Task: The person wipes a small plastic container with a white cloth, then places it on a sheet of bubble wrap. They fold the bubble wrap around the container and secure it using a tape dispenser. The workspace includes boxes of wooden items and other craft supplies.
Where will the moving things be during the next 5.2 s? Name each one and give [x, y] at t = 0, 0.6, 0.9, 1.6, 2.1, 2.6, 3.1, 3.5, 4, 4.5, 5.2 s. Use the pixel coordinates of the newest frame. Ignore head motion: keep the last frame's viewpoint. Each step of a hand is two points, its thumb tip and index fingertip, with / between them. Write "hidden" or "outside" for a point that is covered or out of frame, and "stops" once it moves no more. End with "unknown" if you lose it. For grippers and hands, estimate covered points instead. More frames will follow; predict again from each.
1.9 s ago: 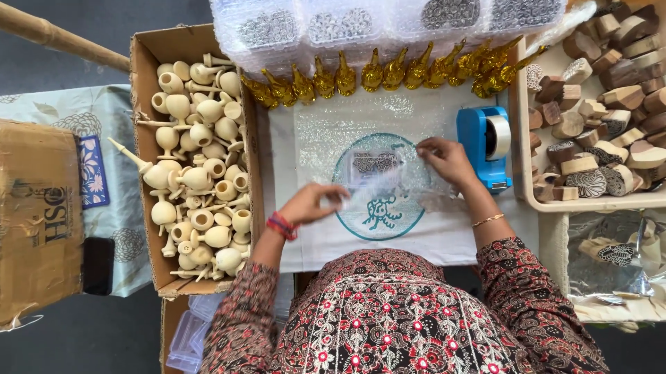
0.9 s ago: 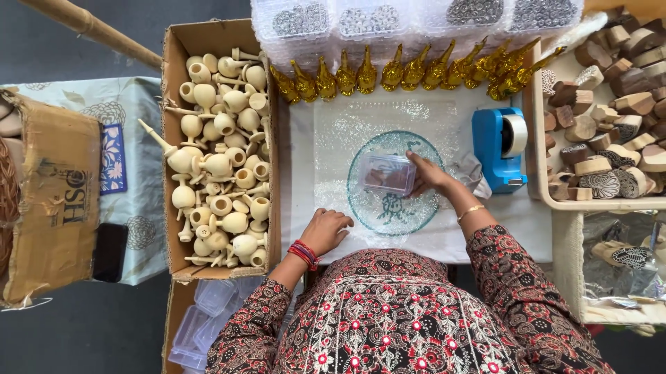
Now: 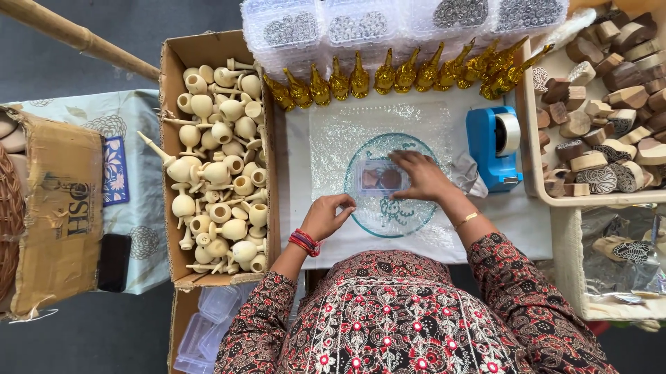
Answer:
bubble wrap sheet: [381, 172] [379, 154] [379, 158] [377, 156] [379, 157] [384, 149] [385, 165] [384, 171] [385, 168] [383, 171] [377, 166]
left hand: [353, 208]/[353, 206] [341, 153]/[342, 150] [360, 166]/[352, 153] [373, 202]/[375, 162] [372, 201]/[375, 164] [371, 116]/[370, 97] [374, 154]/[379, 154] [373, 190]/[377, 185] [372, 183]/[373, 180] [369, 195]/[372, 189] [370, 184]/[375, 177]
right hand: [391, 203]/[389, 154] [419, 172]/[423, 165] [413, 168]/[418, 165] [390, 204]/[387, 158] [391, 202]/[387, 163] [390, 199]/[387, 156] [389, 200]/[391, 156] [385, 195]/[388, 155] [385, 202]/[388, 158] [389, 188]/[394, 167] [388, 199]/[374, 172]

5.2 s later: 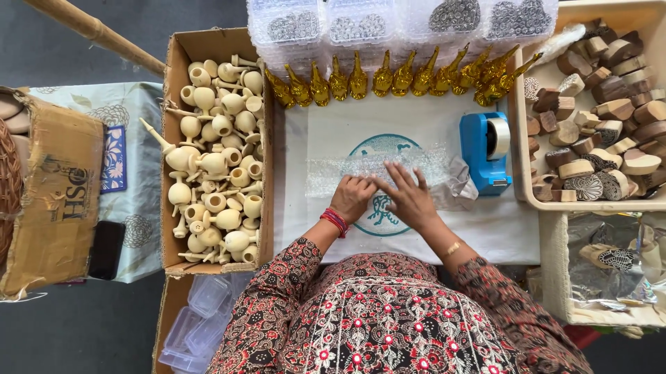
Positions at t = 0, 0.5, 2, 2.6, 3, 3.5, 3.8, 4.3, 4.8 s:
small clear plastic container: [377, 175] [377, 153] [377, 145] [381, 148] [381, 146] stops
bubble wrap sheet: [377, 172] [376, 153] [377, 144] [380, 146] [379, 145] stops
left hand: [369, 189]/[374, 182] [364, 154]/[366, 152] [357, 153]/[365, 145] [363, 149]/[366, 145] [362, 151]/[367, 144] [358, 151]/[365, 141] stops
right hand: [386, 205]/[374, 177] [386, 162]/[382, 146] [505, 175]/[508, 176] [500, 193]/[501, 193] [493, 194]/[501, 188] [396, 143]/[414, 137] [389, 139]/[410, 133] [389, 143]/[412, 139] [389, 156]/[404, 142]

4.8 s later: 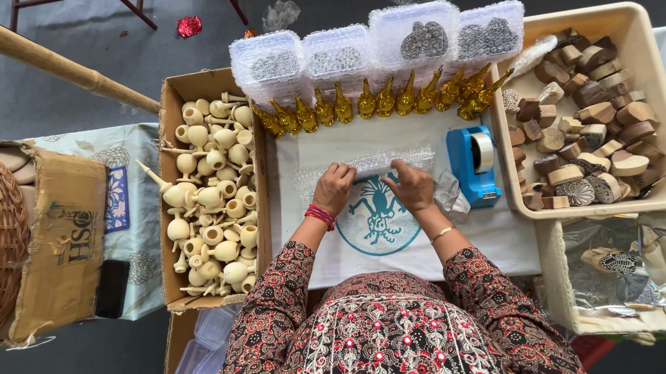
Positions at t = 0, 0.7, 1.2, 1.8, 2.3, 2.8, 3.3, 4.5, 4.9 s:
left hand: [347, 178]/[353, 168] [351, 176]/[353, 169] [349, 177]/[352, 171] [348, 176]/[352, 171] [352, 175]/[354, 170] [353, 177]/[354, 155] [353, 178]/[354, 159] [352, 178]/[355, 169] [355, 180]/[356, 168]
right hand: [380, 179]/[393, 164] [475, 168]/[476, 168] [490, 187]/[494, 185] [491, 195]/[492, 194] [489, 201]/[490, 202] [445, 210]/[461, 195] [357, 174]/[372, 168] [356, 176]/[378, 186] [372, 182]/[386, 185]

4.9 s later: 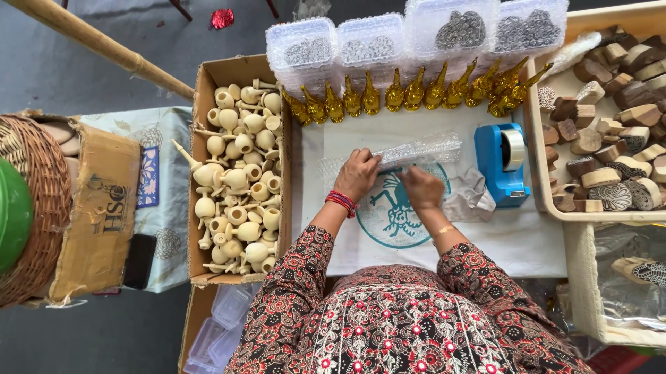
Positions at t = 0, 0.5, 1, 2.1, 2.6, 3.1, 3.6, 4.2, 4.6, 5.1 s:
small clear plastic container: [393, 158] [398, 177] [403, 176] [393, 192] [376, 191] [389, 191] stops
bubble wrap sheet: [393, 158] [394, 177] [413, 166] [397, 188] [379, 190] [391, 191] stops
left hand: [378, 169]/[380, 157] [395, 190]/[400, 181] [391, 211]/[362, 175] [363, 226]/[362, 214] [338, 182]/[333, 183] [354, 155]/[348, 157] [369, 159]/[358, 162] [375, 154]/[372, 154] [379, 147]/[363, 143] [379, 148]/[369, 143]
right hand: [395, 173]/[409, 176] [419, 182]/[413, 182] [428, 167]/[429, 157] [407, 226]/[394, 199] [391, 213]/[386, 168] [387, 221]/[410, 182] [404, 179]/[413, 181] [394, 146]/[399, 151] [398, 142]/[394, 144] [395, 134]/[393, 137]

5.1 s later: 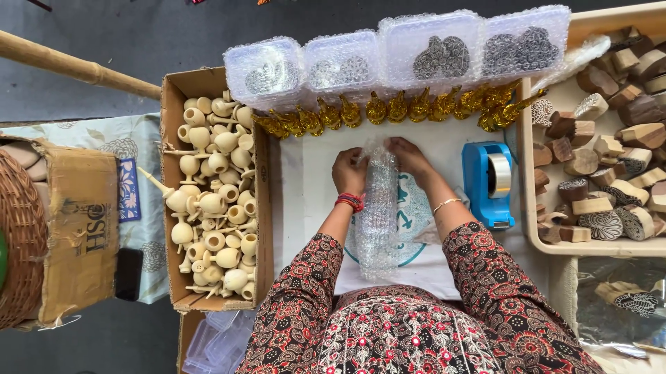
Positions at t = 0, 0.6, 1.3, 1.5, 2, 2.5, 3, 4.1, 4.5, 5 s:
bubble wrap sheet: [380, 208] [375, 222] [374, 221] [375, 213] [377, 207] [379, 210] [384, 208] [380, 206] [382, 204] [380, 196]
left hand: [368, 157]/[358, 151] [360, 179]/[359, 171] [357, 186]/[355, 180] [358, 189]/[356, 186] [366, 156]/[363, 153] [371, 157]/[355, 158] [377, 170]/[377, 165] [365, 166]/[359, 155] [373, 152]/[366, 154] [362, 144]/[367, 139]
right hand: [385, 143]/[384, 143] [379, 168]/[368, 166] [374, 174]/[368, 167] [372, 150]/[375, 152] [403, 137]/[406, 134] [394, 153]/[400, 151] [397, 132]/[393, 118] [392, 166]/[399, 158] [394, 145]/[398, 144] [400, 150]/[396, 146]

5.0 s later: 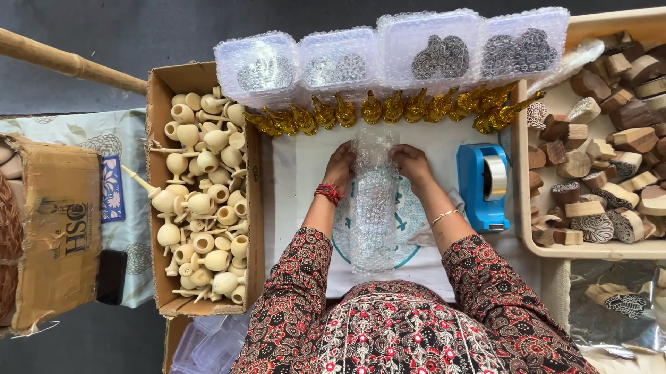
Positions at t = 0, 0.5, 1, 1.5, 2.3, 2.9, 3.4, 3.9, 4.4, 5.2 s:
small clear plastic container: [374, 202] [374, 201] [377, 200] [380, 204] [381, 205] [380, 214] [379, 223] stops
bubble wrap sheet: [374, 201] [374, 200] [377, 204] [380, 208] [381, 212] [381, 223] [380, 231] [378, 230] [379, 230] [379, 237]
left hand: [355, 149]/[360, 143] [362, 164]/[359, 156] [361, 164]/[366, 156] [375, 164]/[366, 153] [377, 160]/[378, 155] [374, 189]/[375, 180] [373, 220]/[377, 201] [360, 209]/[358, 195] [369, 205]/[357, 196] [378, 232]/[371, 212]
right hand: [393, 154]/[390, 151] [386, 163]/[393, 156] [383, 157]/[392, 151] [385, 164]/[387, 149] [380, 181]/[378, 169] [370, 223]/[373, 193] [377, 229]/[380, 190] [376, 204]/[392, 189] [381, 217]/[392, 192] [380, 236]/[380, 214]

